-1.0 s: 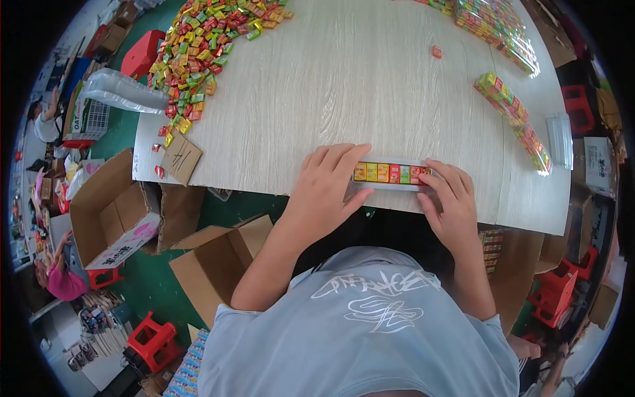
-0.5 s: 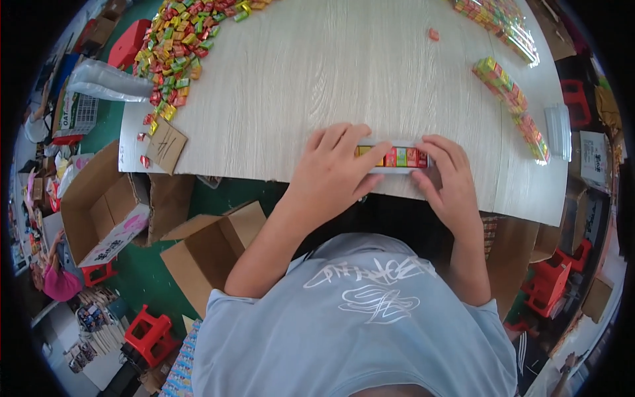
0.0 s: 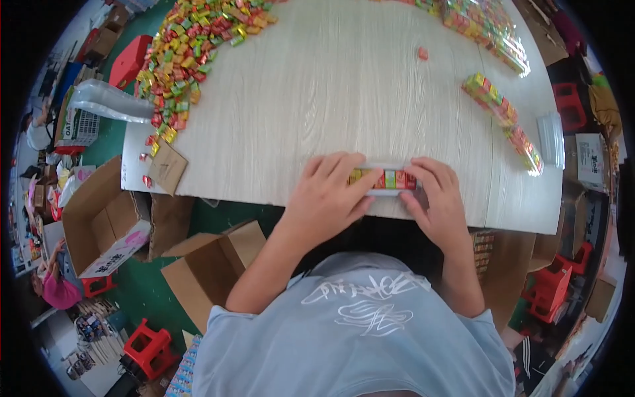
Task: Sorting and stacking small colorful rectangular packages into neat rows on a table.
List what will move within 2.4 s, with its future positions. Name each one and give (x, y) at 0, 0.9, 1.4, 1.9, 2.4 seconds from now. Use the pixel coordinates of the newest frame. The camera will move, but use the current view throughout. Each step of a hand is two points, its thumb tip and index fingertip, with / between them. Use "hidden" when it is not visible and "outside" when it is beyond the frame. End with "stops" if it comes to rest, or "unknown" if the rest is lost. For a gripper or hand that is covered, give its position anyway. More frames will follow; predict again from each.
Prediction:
clear tray filled with colorful candy packets: (382, 179) (375, 177) (378, 174) (536, 151) (523, 139)
left hand: (364, 196)/(376, 171) (358, 193)/(364, 150) (357, 194)/(358, 141) (347, 183)/(339, 135) (388, 150)/(390, 108)
right hand: (407, 192)/(409, 166) (388, 192)/(393, 178) (398, 191)/(409, 179) (544, 176)/(545, 171) (525, 158)/(533, 150)

